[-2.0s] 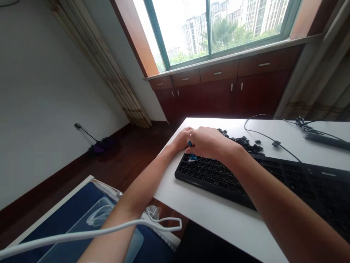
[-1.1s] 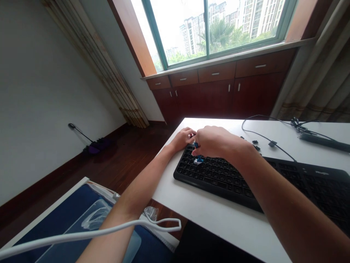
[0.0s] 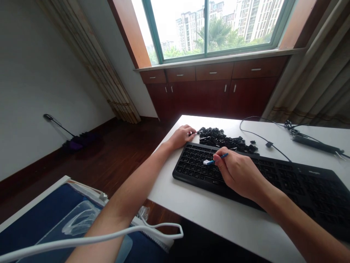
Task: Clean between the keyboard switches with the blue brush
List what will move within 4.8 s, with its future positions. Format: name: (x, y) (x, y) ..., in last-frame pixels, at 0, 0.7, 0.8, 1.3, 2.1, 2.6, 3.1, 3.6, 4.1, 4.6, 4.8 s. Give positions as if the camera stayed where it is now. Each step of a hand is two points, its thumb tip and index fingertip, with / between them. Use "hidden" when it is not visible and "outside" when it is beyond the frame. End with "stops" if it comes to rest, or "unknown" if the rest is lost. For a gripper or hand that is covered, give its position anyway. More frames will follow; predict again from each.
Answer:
small blue brush with white bristles: (215, 160) (222, 159) (225, 158) (237, 163) (247, 161) (252, 162) (262, 161) (270, 164) (274, 155) (277, 160) (284, 162)
right hand: (216, 158)/(217, 161) (225, 157)/(222, 158) (228, 158)/(225, 159) (239, 164)/(237, 164) (251, 158)/(247, 159) (253, 158)/(247, 157) (258, 152)/(254, 153) (265, 160)/(257, 157) (267, 162)/(256, 162) (270, 143)/(260, 140) (296, 131)/(294, 151)

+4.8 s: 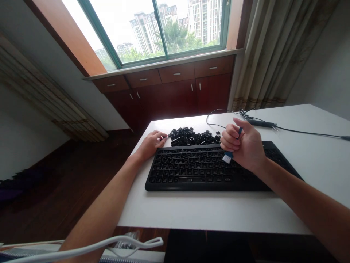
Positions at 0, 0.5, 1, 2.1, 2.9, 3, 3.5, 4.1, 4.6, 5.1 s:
small blue brush with white bristles: (232, 147) (236, 148) (225, 152) (217, 149) (226, 150) (224, 154) (223, 153) (223, 152) (219, 154) (218, 154)
right hand: (235, 118)/(236, 136) (224, 127)/(232, 139) (223, 134)/(223, 141) (214, 138)/(208, 137) (228, 145)/(225, 147) (224, 149)/(222, 149) (224, 147)/(221, 147) (226, 145)/(220, 145) (218, 156)/(219, 159) (220, 159)/(213, 156)

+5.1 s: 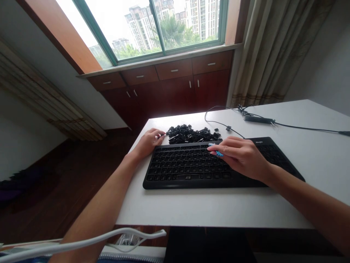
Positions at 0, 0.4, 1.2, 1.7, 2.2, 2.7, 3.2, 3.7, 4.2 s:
small blue brush with white bristles: (216, 151) (217, 150) (225, 138) (226, 137) (217, 144) (212, 151) (213, 152) (213, 153) (209, 156)
right hand: (218, 155)/(211, 153) (217, 150)/(215, 156) (223, 142)/(219, 143) (223, 141)/(218, 139) (218, 149)/(212, 147) (215, 153)/(208, 151) (217, 160)/(208, 156) (219, 161)/(206, 155) (216, 163)/(203, 157)

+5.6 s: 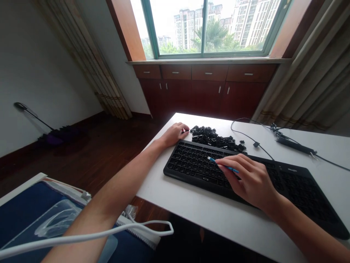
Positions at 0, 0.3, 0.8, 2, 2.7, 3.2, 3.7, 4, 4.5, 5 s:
small blue brush with white bristles: (222, 164) (219, 169) (217, 166) (216, 167) (214, 165) (218, 157) (223, 163) (219, 170) (215, 166) (212, 169)
right hand: (224, 171)/(217, 164) (221, 176)/(214, 170) (221, 175)/(211, 165) (220, 173)/(217, 171) (220, 172)/(213, 166) (221, 166)/(215, 160) (224, 165)/(221, 164) (219, 173)/(221, 174) (218, 174)/(214, 171) (218, 176)/(212, 171)

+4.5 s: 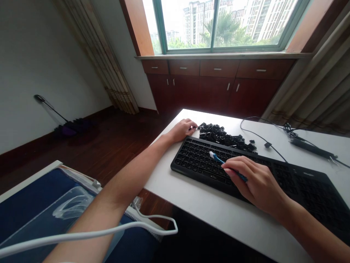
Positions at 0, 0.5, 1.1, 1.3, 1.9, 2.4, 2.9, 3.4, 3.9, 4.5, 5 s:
small blue brush with white bristles: (226, 165) (223, 168) (224, 167) (218, 166) (219, 164) (217, 166) (219, 163) (218, 166) (222, 162) (212, 164) (210, 166)
right hand: (229, 174)/(225, 170) (228, 176)/(222, 170) (227, 174)/(223, 168) (225, 176)/(217, 168) (227, 174)/(217, 167) (226, 175)/(218, 167) (229, 172)/(220, 165) (227, 174)/(221, 169) (228, 173)/(221, 165) (225, 177)/(212, 167) (221, 182)/(206, 172)

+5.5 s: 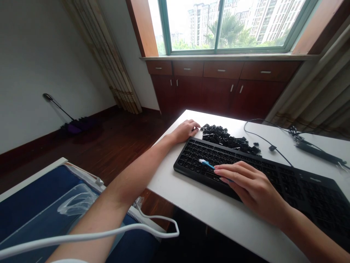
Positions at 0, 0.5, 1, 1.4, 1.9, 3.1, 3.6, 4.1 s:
small blue brush with white bristles: (215, 169) (217, 169) (228, 166) (227, 171) (232, 170) (226, 175) (222, 177) (221, 172)
right hand: (227, 182)/(214, 174) (230, 180)/(218, 173) (237, 172)/(232, 168) (236, 176)/(230, 174) (238, 175)/(233, 173) (233, 183)/(226, 176) (231, 184)/(223, 177) (232, 183)/(223, 174)

